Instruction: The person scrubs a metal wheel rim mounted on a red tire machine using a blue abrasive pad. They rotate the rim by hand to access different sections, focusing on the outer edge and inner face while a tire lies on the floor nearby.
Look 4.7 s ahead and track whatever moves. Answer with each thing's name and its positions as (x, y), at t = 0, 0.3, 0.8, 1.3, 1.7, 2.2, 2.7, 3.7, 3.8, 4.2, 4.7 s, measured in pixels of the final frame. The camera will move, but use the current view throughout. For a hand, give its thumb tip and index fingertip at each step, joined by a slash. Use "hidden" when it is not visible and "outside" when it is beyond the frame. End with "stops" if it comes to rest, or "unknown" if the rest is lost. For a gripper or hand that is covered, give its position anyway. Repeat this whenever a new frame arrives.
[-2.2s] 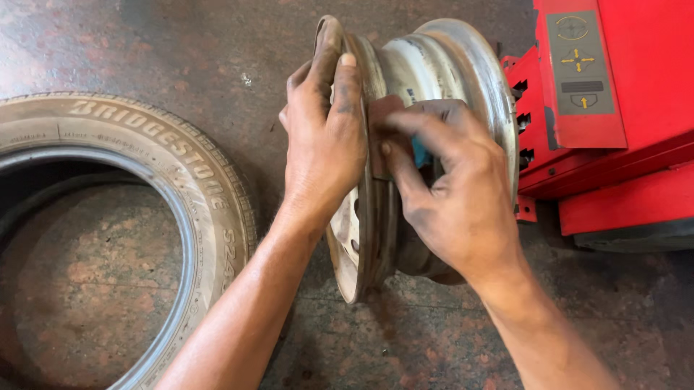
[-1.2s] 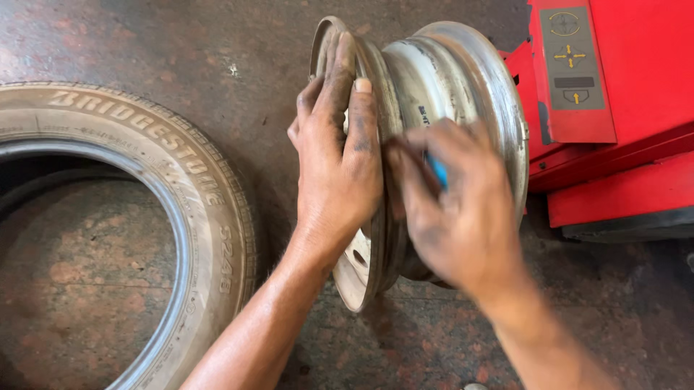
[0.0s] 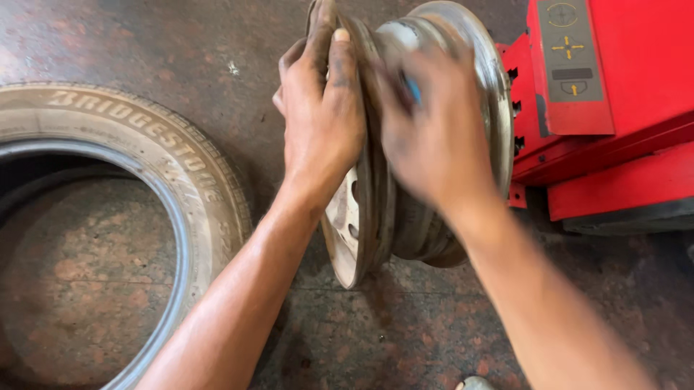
steel wheel rim: (412, 139) (412, 133) (410, 145) (416, 156) (411, 136) (404, 136) (411, 184) (411, 161) stops
blue and maroon abrasive pad: (401, 91) (399, 96) (405, 157) (395, 80) (401, 238) (433, 200) (395, 96) (392, 167) (382, 103) (393, 163) (390, 121)
left hand: (345, 39)/(330, 4) (337, 35)/(329, 13) (341, 48)/(331, 9) (355, 90)/(343, 40) (341, 23)/outside (359, 229)/(358, 235) (347, 116)/(328, 71) (337, 83)/(325, 38) (343, 81)/(328, 36) (345, 85)/(329, 39) (341, 86)/(327, 45)
right hand: (385, 103)/(390, 113) (379, 109)/(377, 113) (381, 105)/(387, 111) (376, 68)/(387, 77) (384, 183)/(389, 200) (424, 180)/(417, 167) (370, 92)/(371, 85) (375, 151)/(374, 149) (369, 113)/(370, 115) (373, 129)/(371, 125) (373, 125)/(376, 121)

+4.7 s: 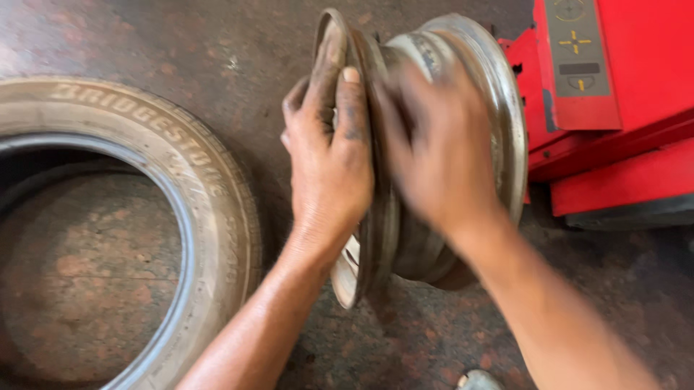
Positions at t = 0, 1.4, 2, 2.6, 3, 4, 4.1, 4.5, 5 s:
blue and maroon abrasive pad: (399, 115) (396, 110) (439, 56) (393, 68) (398, 175) (405, 175) (401, 153) (384, 62) (404, 170)
left hand: (350, 78)/(335, 37) (354, 82)/(339, 39) (404, 215)/(377, 151) (345, 111)/(333, 79) (354, 88)/(331, 43) (359, 88)/(339, 39) (357, 87)/(339, 41) (360, 97)/(345, 55) (359, 83)/(342, 43)
right hand: (382, 119)/(385, 115) (378, 112)/(376, 111) outside/(424, 26) (374, 37)/(372, 43) (384, 137)/(385, 134) (391, 141)/(387, 140) (388, 122)/(385, 126) (378, 81)/(380, 84) (388, 136)/(382, 128)

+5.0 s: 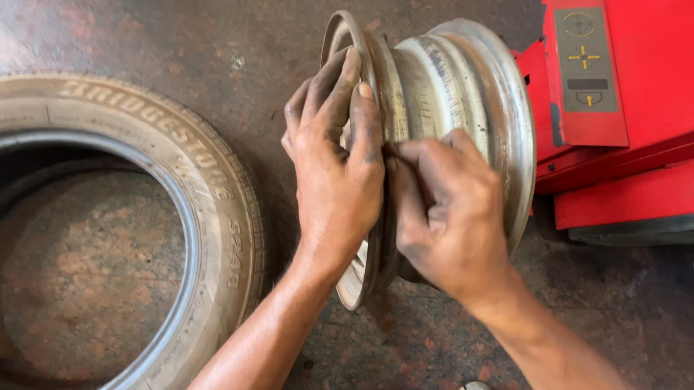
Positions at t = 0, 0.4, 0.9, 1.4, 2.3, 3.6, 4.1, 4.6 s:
steel wheel rim: (427, 157) (427, 158) (426, 159) (427, 160) (423, 150) (422, 138) stops
blue and maroon abrasive pad: (410, 182) (411, 175) (413, 166) (414, 157) hidden (389, 56) (411, 139) (408, 201)
left hand: (368, 93)/(352, 52) (369, 97)/(354, 52) (368, 105)/(356, 59) (369, 111)/(356, 71) (376, 84)/(365, 43) (361, 40)/(348, 14) (349, 16)/outside (350, 31)/(349, 3)
right hand: (396, 147)/(390, 139) (395, 125)/(392, 125) (395, 125)/(402, 110) (399, 134)/(391, 119) (403, 97)/(401, 78) (388, 59)/(380, 60) (394, 122)/(393, 109) (394, 152)/(388, 139)

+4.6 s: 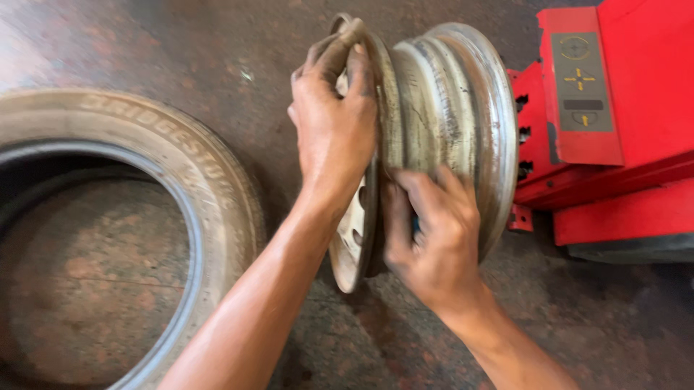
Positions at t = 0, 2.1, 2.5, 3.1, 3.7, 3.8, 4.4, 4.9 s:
steel wheel rim: (421, 149) (374, 162) (415, 160) (414, 153) (412, 153) (411, 150) (411, 155) (411, 171)
blue and maroon abrasive pad: (408, 214) (437, 293) (437, 293) hidden hidden hidden hidden hidden
flat metal tire lever: hidden outside outside (420, 201) (410, 203) (403, 198) (427, 183) (402, 205)
left hand: (356, 53)/(355, 28) (339, 166)/(312, 79) (355, 117)/(341, 57) (361, 103)/(348, 46) (362, 97)/(348, 42) (360, 97)/(346, 43) (357, 108)/(340, 52) (356, 156)/(344, 101)
right hand: (396, 166)/(390, 154) outside unknown

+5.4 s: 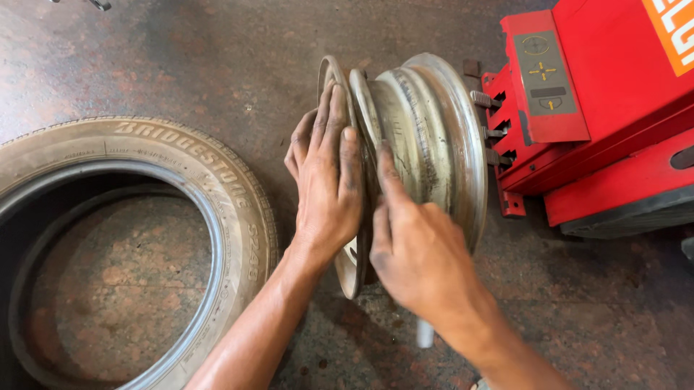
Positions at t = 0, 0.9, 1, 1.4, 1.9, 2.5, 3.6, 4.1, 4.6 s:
steel wheel rim: (401, 173) (399, 164) (399, 163) (401, 160) (400, 146) (396, 139) (396, 133) (396, 141) (395, 150)
flat metal tire lever: (393, 208) (388, 220) (408, 191) (397, 213) (402, 209) (396, 223) (383, 168) (446, 156) (474, 243)
left hand: (350, 134)/(334, 89) (345, 122)/(330, 79) (346, 120)/(331, 78) (349, 108)/(334, 65) (339, 79)/(330, 47) (334, 46)/(332, 37) (333, 56)/(332, 48) unknown
right hand: (393, 199)/(408, 130) (388, 222)/(405, 153) (392, 217)/(412, 150) (390, 231)/(407, 166) (390, 242)/(409, 189) (375, 254)/(394, 201) (378, 182)/(396, 119) (446, 151)/(461, 106) (450, 255)/(473, 230)

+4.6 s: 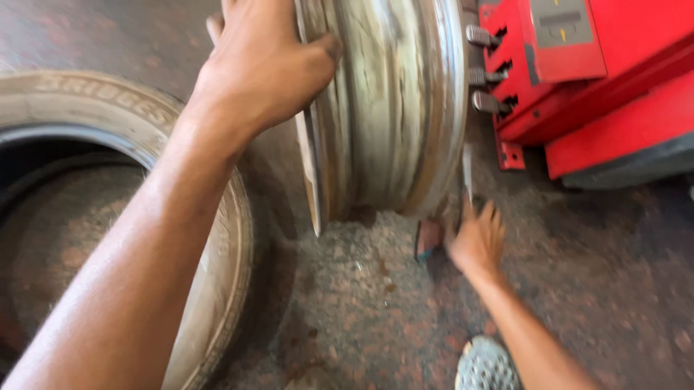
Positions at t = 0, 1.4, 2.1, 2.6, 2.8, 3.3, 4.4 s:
steel wheel rim: (380, 97) (380, 76) (383, 75) (381, 76) (382, 77) (379, 75) (374, 143)
blue and maroon abrasive pad: (428, 239) outside outside (369, 120) outside outside outside
flat metal tire lever: (468, 200) (447, 183) (447, 183) (447, 183) (447, 183) (447, 183) hidden
left hand: (322, 28)/outside outside outside outside (309, 0)/outside outside (275, 34)/(295, 43)
right hand: (444, 214)/(468, 186) outside/(346, 5) outside (346, 54)/(354, 57) outside outside (274, 10)/(285, 9)

